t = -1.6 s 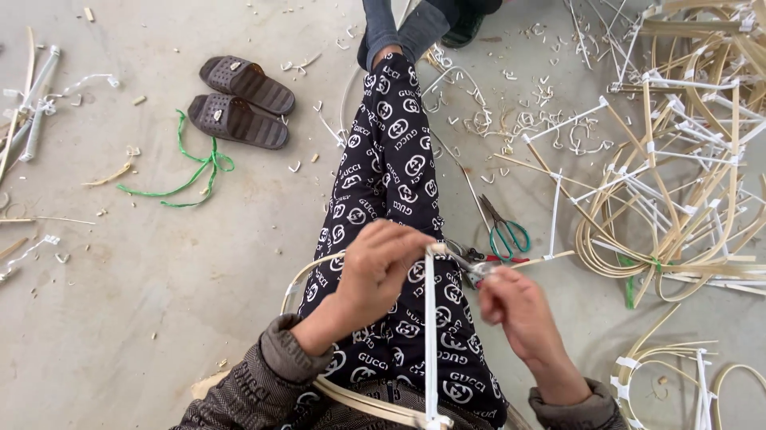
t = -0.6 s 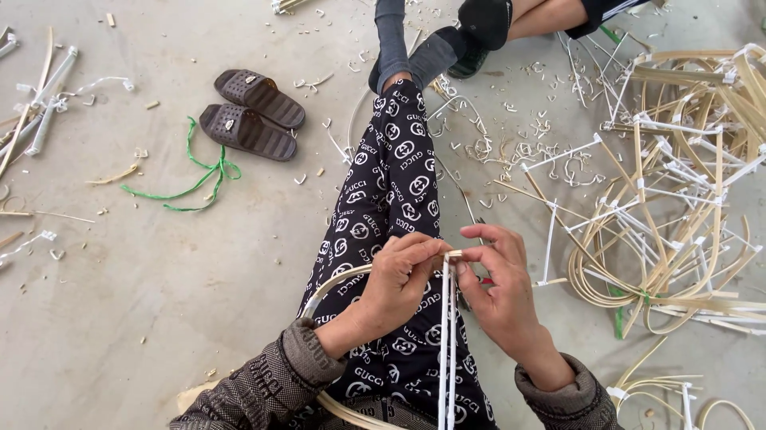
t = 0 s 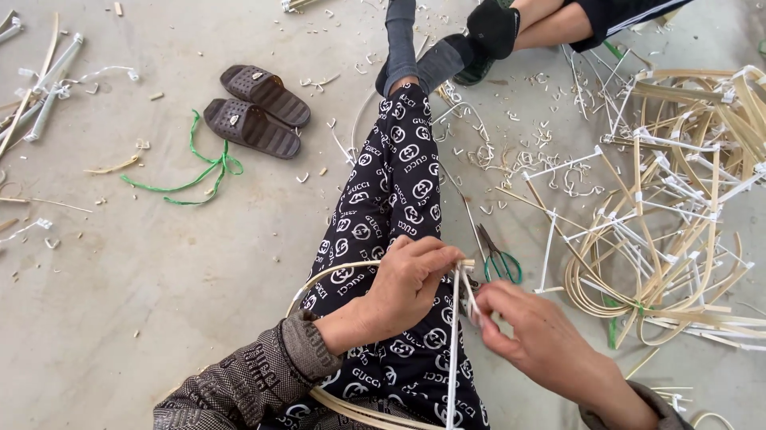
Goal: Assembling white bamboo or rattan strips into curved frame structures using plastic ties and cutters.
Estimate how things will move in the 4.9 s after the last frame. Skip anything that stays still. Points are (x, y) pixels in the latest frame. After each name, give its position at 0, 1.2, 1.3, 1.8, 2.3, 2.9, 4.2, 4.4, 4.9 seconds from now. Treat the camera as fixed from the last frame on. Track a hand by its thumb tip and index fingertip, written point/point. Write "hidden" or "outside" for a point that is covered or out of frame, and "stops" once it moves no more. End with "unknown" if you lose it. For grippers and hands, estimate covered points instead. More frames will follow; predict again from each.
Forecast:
U-shaped double bamboo frame with white crossbars: (407, 349) (407, 370) (408, 371) (412, 371) (411, 378) (402, 374) stops
left hand: (447, 268)/(463, 260) (441, 299)/(457, 292) (444, 300)/(460, 292) (441, 297)/(459, 285) (438, 310)/(465, 300) (433, 297)/(453, 285) (434, 286)/(452, 270) (432, 286)/(451, 272) (429, 280)/(444, 269)
right hand: (485, 321)/(490, 313) (501, 320)/(498, 336) (490, 344)/(495, 364) (460, 308)/(449, 299) (485, 304)/(477, 311) (473, 296)/(472, 312) (454, 295)/(450, 286) (451, 299)/(450, 284) (460, 300)/(451, 283)

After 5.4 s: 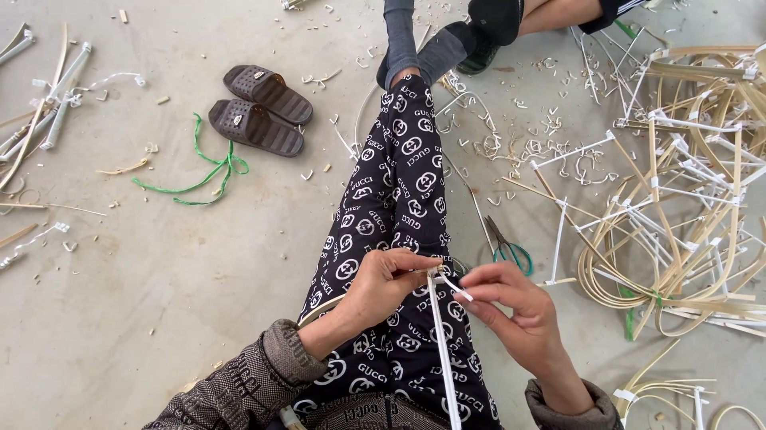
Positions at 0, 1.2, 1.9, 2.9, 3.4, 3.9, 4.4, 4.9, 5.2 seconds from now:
U-shaped double bamboo frame with white crossbars: (405, 364) (415, 330) (427, 313) (418, 342) (428, 309) (443, 330) (427, 400) (417, 389) (413, 371)
left hand: (427, 276)/(440, 261) (427, 274)/(441, 262) (430, 285)/(433, 280) (429, 277)/(443, 267) (432, 292)/(444, 288) (432, 321)/(442, 318) (433, 342)/(446, 335) (440, 339)/(457, 332) (414, 313)/(427, 304)
right hand: (466, 305)/(459, 292) (451, 272)/(450, 271) (436, 285)/(431, 270) (446, 284)/(450, 284) (442, 296)/(445, 295) (444, 301)/(438, 287) (438, 316)/(442, 308) (411, 265)/(418, 262) (432, 267)/(436, 263)

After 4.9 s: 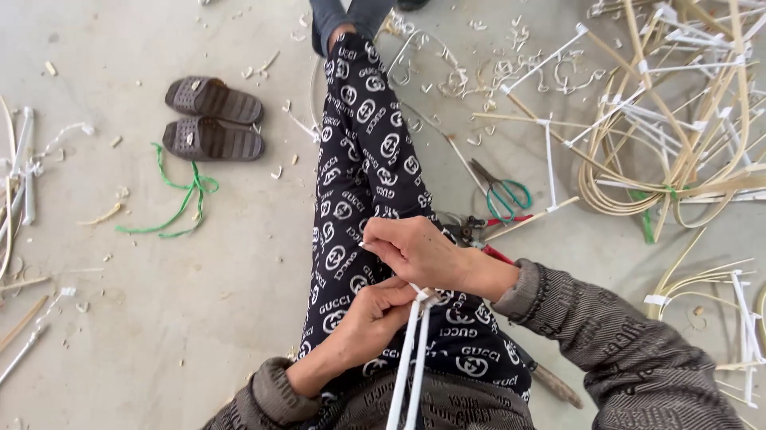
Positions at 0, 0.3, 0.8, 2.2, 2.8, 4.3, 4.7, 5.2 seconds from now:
U-shaped double bamboo frame with white crossbars: (409, 364) (404, 348) (406, 352) (330, 295) (320, 332) (427, 155) (449, 177) (481, 218)
teal-handled scissors: (500, 192) (500, 192) (500, 192) (502, 184) (451, 242) (511, 296) stops
left hand: (422, 309)/(439, 297) (391, 291)/(403, 278) (401, 299)/(410, 301) (342, 218)/(361, 195) (364, 249)/(388, 198) (350, 250)/(360, 191) (414, 269)/(432, 270) (438, 308)/(455, 295)
right hand: (371, 245)/(377, 240) (384, 244)/(388, 238) (368, 247)/(376, 241) (482, 199)/(493, 150) (474, 259)/(474, 215) (429, 165)/(427, 158) (399, 186)/(393, 181) (402, 200)/(394, 199)

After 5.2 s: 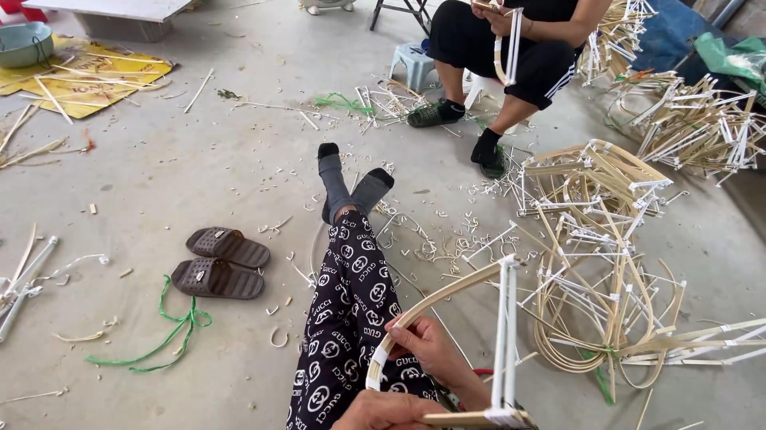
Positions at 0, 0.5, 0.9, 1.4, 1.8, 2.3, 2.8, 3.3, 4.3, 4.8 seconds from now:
U-shaped double bamboo frame with white crossbars: (461, 346) (420, 260) (356, 289) (370, 298) (357, 352) (326, 426) outside outside outside outside
red-handled pruning shears: (479, 376) (479, 376) (479, 376) (479, 376) (479, 376) (479, 376) (456, 352) (465, 328) (422, 373) (401, 348)
left hand: (427, 425)/(442, 414) (378, 346)/(391, 334) (295, 302)/(303, 296) (332, 328)/(338, 315) (362, 366)/(364, 335) (332, 337)/(344, 319) (362, 393)/(375, 377) (377, 396)/(391, 377) (332, 381)/(345, 359) (333, 407)/(348, 367)
right hand: (394, 329)/(386, 329) (406, 316)/(393, 312) (415, 320)/(403, 326) (421, 326)/(409, 325) outside outside (468, 402)/(468, 352) (469, 362)/(481, 327) (428, 400)/(419, 358) (381, 389)/(379, 362)

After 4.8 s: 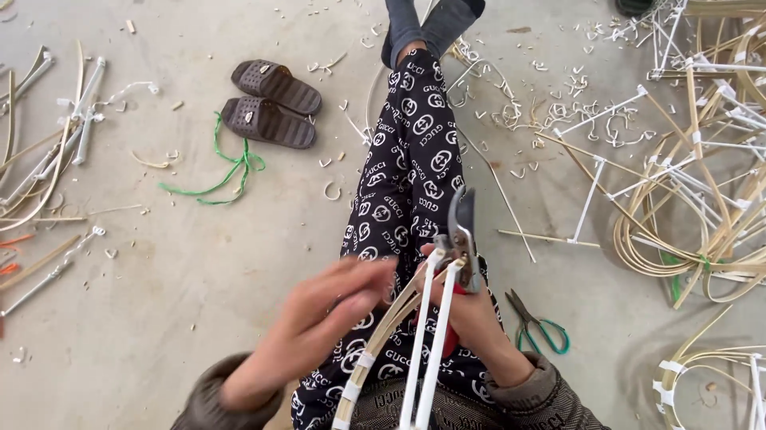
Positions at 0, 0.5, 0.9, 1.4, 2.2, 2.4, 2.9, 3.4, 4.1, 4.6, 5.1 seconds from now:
U-shaped double bamboo frame with white crossbars: (409, 340) (425, 355) (422, 362) (408, 359) (398, 374) (392, 374) (369, 229) (452, 215) (437, 209) (345, 36) (345, 36)
red-handled pruning shears: (462, 257) (492, 259) (525, 305) (497, 292) (436, 311) (425, 304) stops
H-shaped bamboo piece with white crossbar: (588, 201) (588, 201) (588, 201) (588, 201) (588, 201) (588, 201) (588, 201) (588, 201) (588, 201) (588, 201) (578, 225)
left hand: (373, 310)/(394, 270) (422, 295)/(443, 270) (416, 300)/(435, 283) (405, 292)/(423, 279) (394, 305)/(408, 294) (383, 303)/(399, 291) (267, 198)/(268, 171) (398, 315)/(415, 291) (415, 287)/(430, 282) (300, 92)/(301, 92) (446, 208)/(442, 186)
right hand: (426, 280)/(426, 250) (472, 292)/(481, 248) (505, 294)/(514, 254) (484, 310)/(483, 253) (441, 323)/(428, 273) (434, 311)/(425, 284) (441, 306)/(424, 244) (452, 238)/(442, 227) (462, 228)/(455, 225) (589, 255)/(581, 247) (548, 252)/(553, 249)

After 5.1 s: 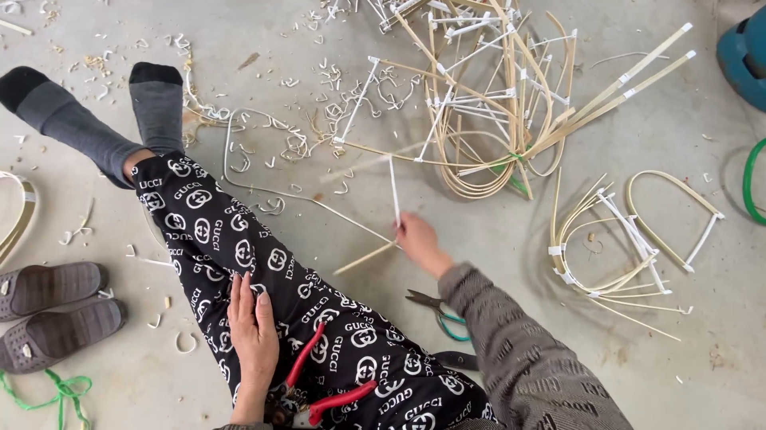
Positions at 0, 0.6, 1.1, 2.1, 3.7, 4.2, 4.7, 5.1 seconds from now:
teal-handled scissors: (440, 313) (440, 313) (442, 303) (508, 188) (475, 270) (459, 289) stops
H-shaped bamboo piece with white crossbar: (395, 197) (378, 226) (378, 226) (434, 204) (335, 146) hidden hidden hidden
bamboo arch with two spaced white crossbars: (401, 117) (401, 117) (401, 117) (401, 117) (401, 117) (401, 117) (382, 155) (268, 264)
left hand: (262, 297)/(246, 276) (257, 284)/(238, 265) (349, 227)/(336, 194) (428, 162)/(427, 150) (247, 172)/(256, 128) unknown
right hand: (394, 232)/(397, 226) (445, 319)/(445, 295) (454, 315)/(453, 295) (509, 173)/(493, 203) (471, 278)/(484, 273) (448, 243)/(450, 231) (404, 204)/(403, 188) (351, 290)/(336, 279)

